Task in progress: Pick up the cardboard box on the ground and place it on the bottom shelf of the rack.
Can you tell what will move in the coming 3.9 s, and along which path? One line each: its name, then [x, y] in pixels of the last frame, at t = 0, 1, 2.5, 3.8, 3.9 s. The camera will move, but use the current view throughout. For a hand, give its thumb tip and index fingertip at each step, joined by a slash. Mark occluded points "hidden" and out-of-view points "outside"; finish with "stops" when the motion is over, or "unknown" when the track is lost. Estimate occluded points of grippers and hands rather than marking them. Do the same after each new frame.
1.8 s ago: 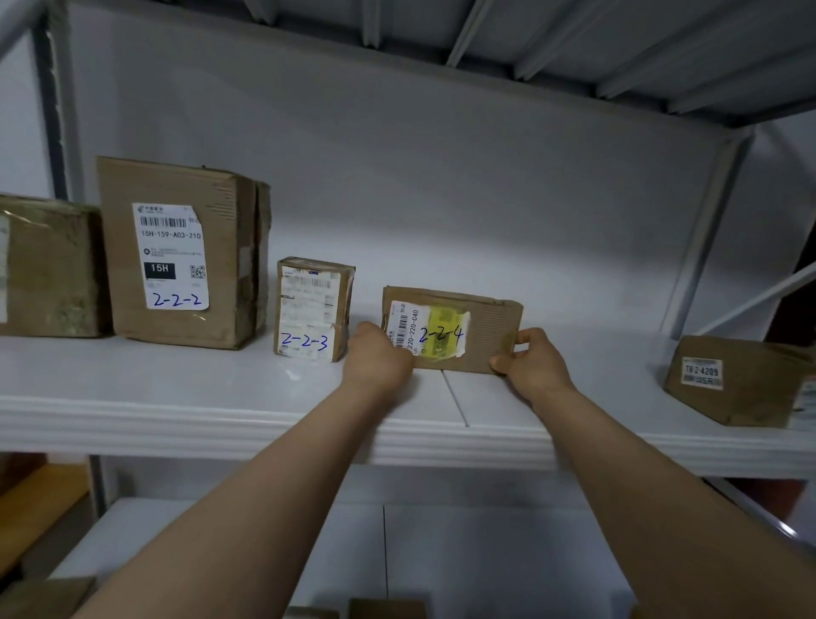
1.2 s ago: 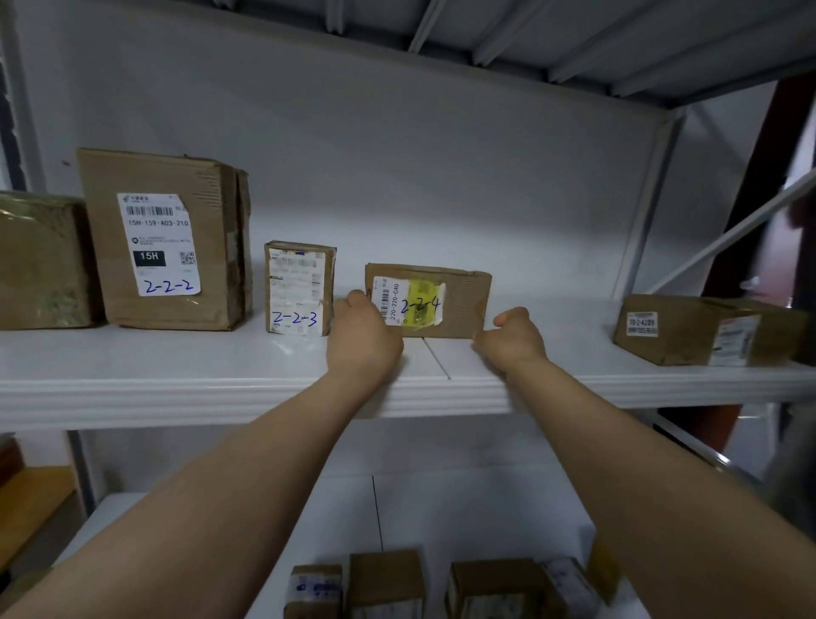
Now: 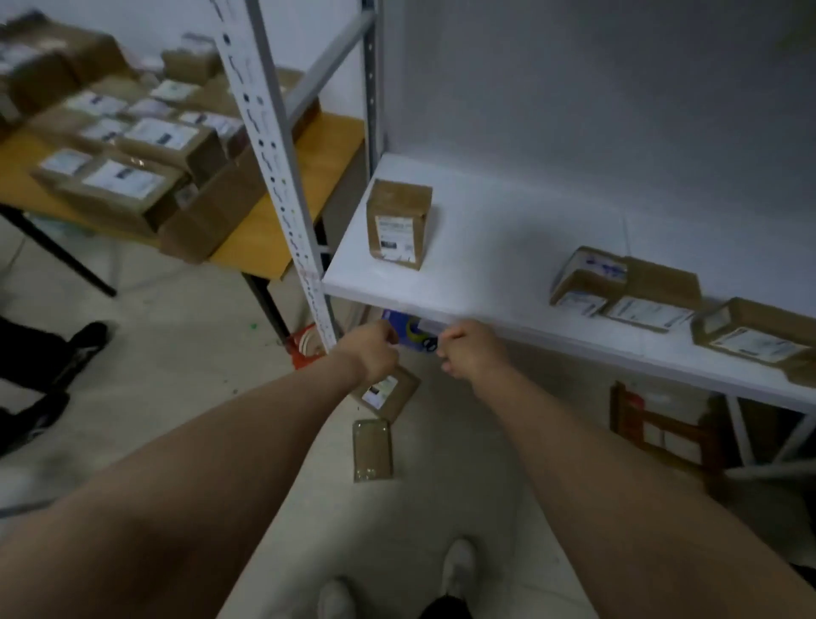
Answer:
taped cardboard box marked 2-3-2: [372, 449] [371, 451] [355, 283] [441, 111] [444, 120]
left hand: [391, 351]/[394, 341] [361, 456]/[342, 454] [296, 266]/[306, 291] [367, 101]/[367, 23] [370, 127]/[368, 67]
right hand: [444, 347]/[437, 352] [382, 443]/[385, 445] [412, 287]/[400, 224] [450, 29]/outside [501, 90]/outside

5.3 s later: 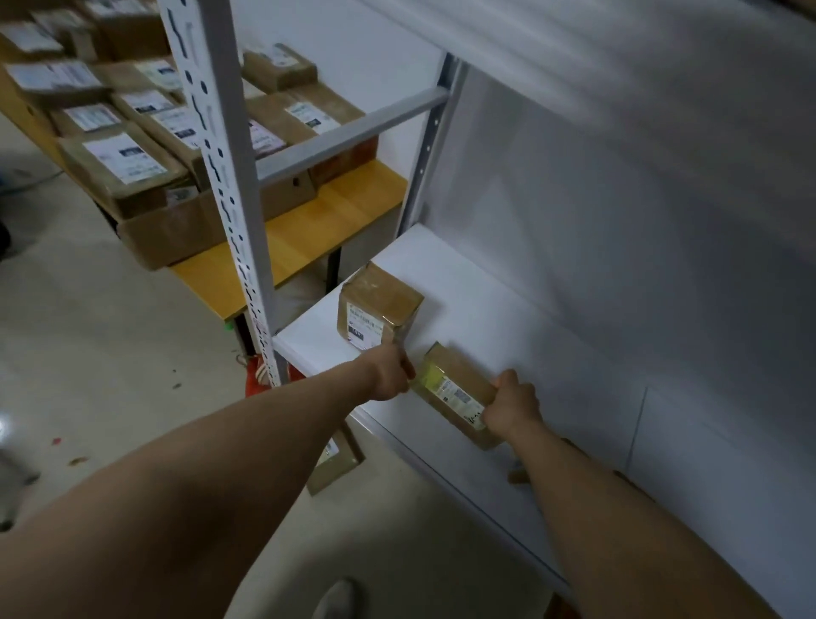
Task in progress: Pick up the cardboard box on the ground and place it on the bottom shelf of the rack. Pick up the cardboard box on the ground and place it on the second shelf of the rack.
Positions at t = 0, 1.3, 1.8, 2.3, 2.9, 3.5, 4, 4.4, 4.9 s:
square cardboard box marked 2-2-5: [334, 456] [334, 456] [334, 456] [334, 456] [317, 455] [342, 472] [343, 512] [298, 544] [176, 505]
left hand: [401, 385]/[410, 377] [348, 486]/[362, 490] [306, 497]/[316, 496] [266, 504]/[269, 505] [307, 471]/[299, 468] [334, 479]/[332, 457] [326, 514]/[345, 486] [260, 529]/[300, 494] [65, 552]/[176, 482]
right hand: [486, 406]/[500, 388] [403, 498]/[442, 459] [366, 507]/[364, 507] [334, 520]/[333, 516] [343, 466]/[363, 450] [363, 477]/[361, 479] [383, 514]/[382, 526] [360, 526]/[365, 518] [200, 561]/[264, 482]

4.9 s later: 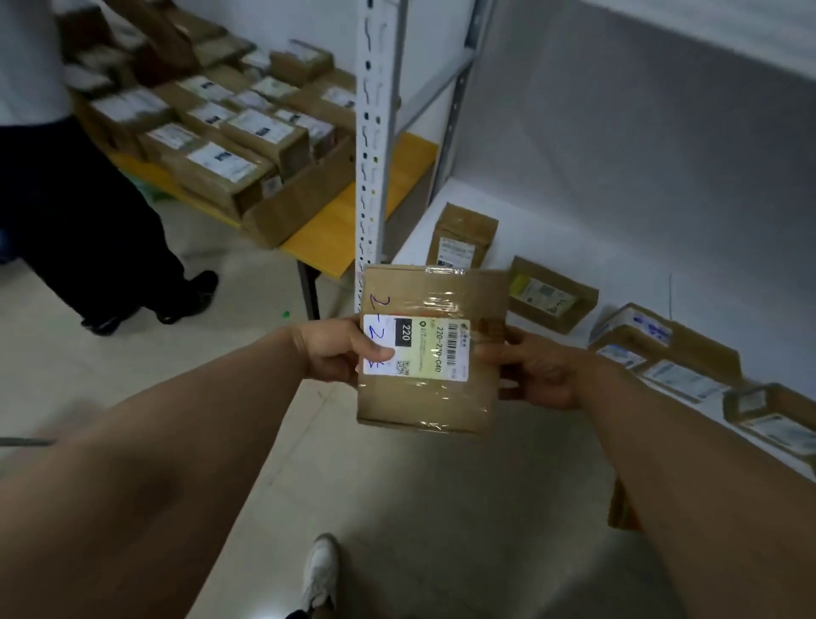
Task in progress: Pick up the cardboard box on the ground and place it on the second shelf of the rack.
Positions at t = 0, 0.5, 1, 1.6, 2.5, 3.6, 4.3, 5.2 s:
square cardboard box marked 2-2-5: [431, 348] [492, 313] [594, 279] [755, 211] outside outside outside outside
left hand: [398, 369]/[411, 348] [415, 265]/[418, 233] [541, 253]/[565, 211] [711, 147]/[686, 159] unknown
right hand: [475, 360]/[468, 336] [538, 280]/[513, 269] outside/[715, 134] outside unknown

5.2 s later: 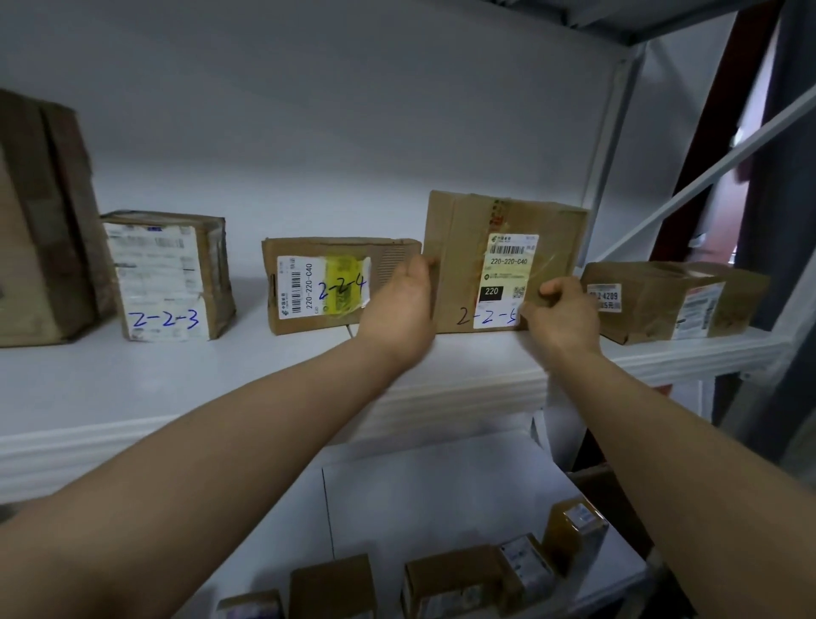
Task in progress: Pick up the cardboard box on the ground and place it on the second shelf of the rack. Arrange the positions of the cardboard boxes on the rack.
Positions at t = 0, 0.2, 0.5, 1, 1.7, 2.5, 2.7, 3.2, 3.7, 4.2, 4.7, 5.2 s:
flat cardboard box with yellow-taped label 2-2-4: [339, 283] [339, 283] [339, 283] [339, 283] [339, 283] [339, 283] [339, 283] [339, 283] [339, 283] [304, 285] [225, 282] [236, 261]
square cardboard box marked 2-2-5: [502, 264] [506, 263] [473, 258] stops
tall cardboard box marked 2-2-2: [45, 219] [45, 219] [45, 219] [45, 219] [25, 233] outside outside stops
small cardboard box marked 2-2-3: [168, 276] [168, 276] [168, 276] [168, 276] [168, 276] [168, 276] [171, 279] [102, 281] [102, 274] [103, 267] stops
left hand: [422, 307]/[428, 265] [420, 318]/[434, 266] [410, 302]/[414, 282] outside outside outside outside outside [84, 232]/[114, 198] [262, 243]/[283, 237] [187, 253]/[214, 231] [350, 221]/[349, 155]
right hand: [529, 305]/[540, 290] [527, 304]/[524, 299] [480, 288]/[476, 302] [93, 191]/[95, 168] outside outside/[59, 96] [106, 196]/[139, 205] [10, 219]/[63, 213] [218, 162]/[227, 169] [331, 253]/[323, 235] [262, 246]/[258, 232] [381, 156]/[371, 146]

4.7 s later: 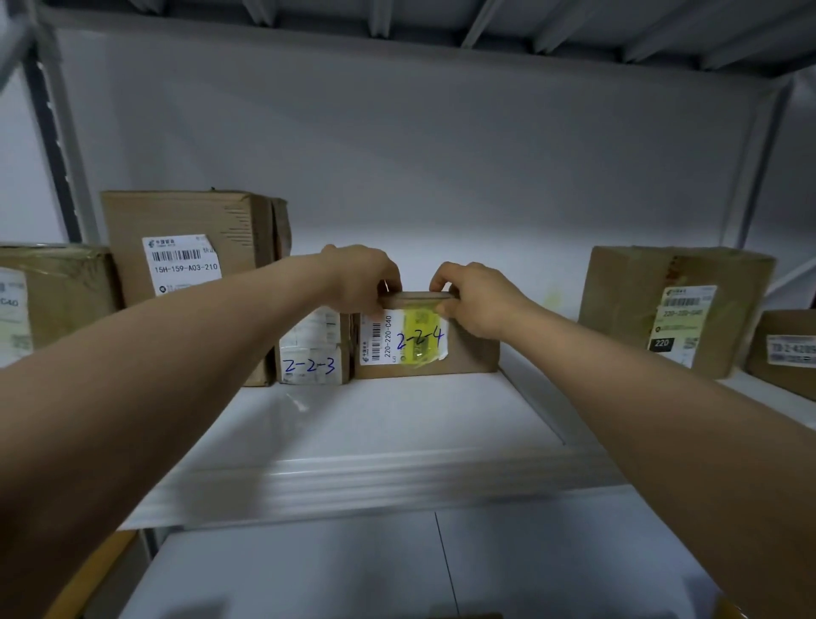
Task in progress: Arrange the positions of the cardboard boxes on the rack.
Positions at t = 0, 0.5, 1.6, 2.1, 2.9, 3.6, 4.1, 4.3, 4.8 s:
flat cardboard box with yellow-taped label 2-2-4: [427, 336] [458, 321] [458, 321] [458, 321] [458, 321] [458, 321] [458, 321] [458, 321] hidden
square cardboard box marked 2-2-5: [676, 310] [676, 310] [578, 311] [574, 298] [578, 306] [570, 294] stops
long cardboard box with two white labels: [785, 354] [785, 354] [785, 354] [785, 354] [762, 327] [729, 326] hidden hidden hidden
left hand: [382, 310]/[398, 290] [526, 280]/[519, 221] [533, 294]/[523, 224] [700, 296]/[727, 236] [625, 279]/[646, 243] [634, 229]/[646, 199] outside outside unknown
right hand: [439, 302]/[433, 289] [556, 221]/[542, 212] [574, 274]/[567, 237] [776, 283]/[775, 254] [685, 333]/[664, 295] [687, 210]/[677, 232] outside/[542, 43] outside outside

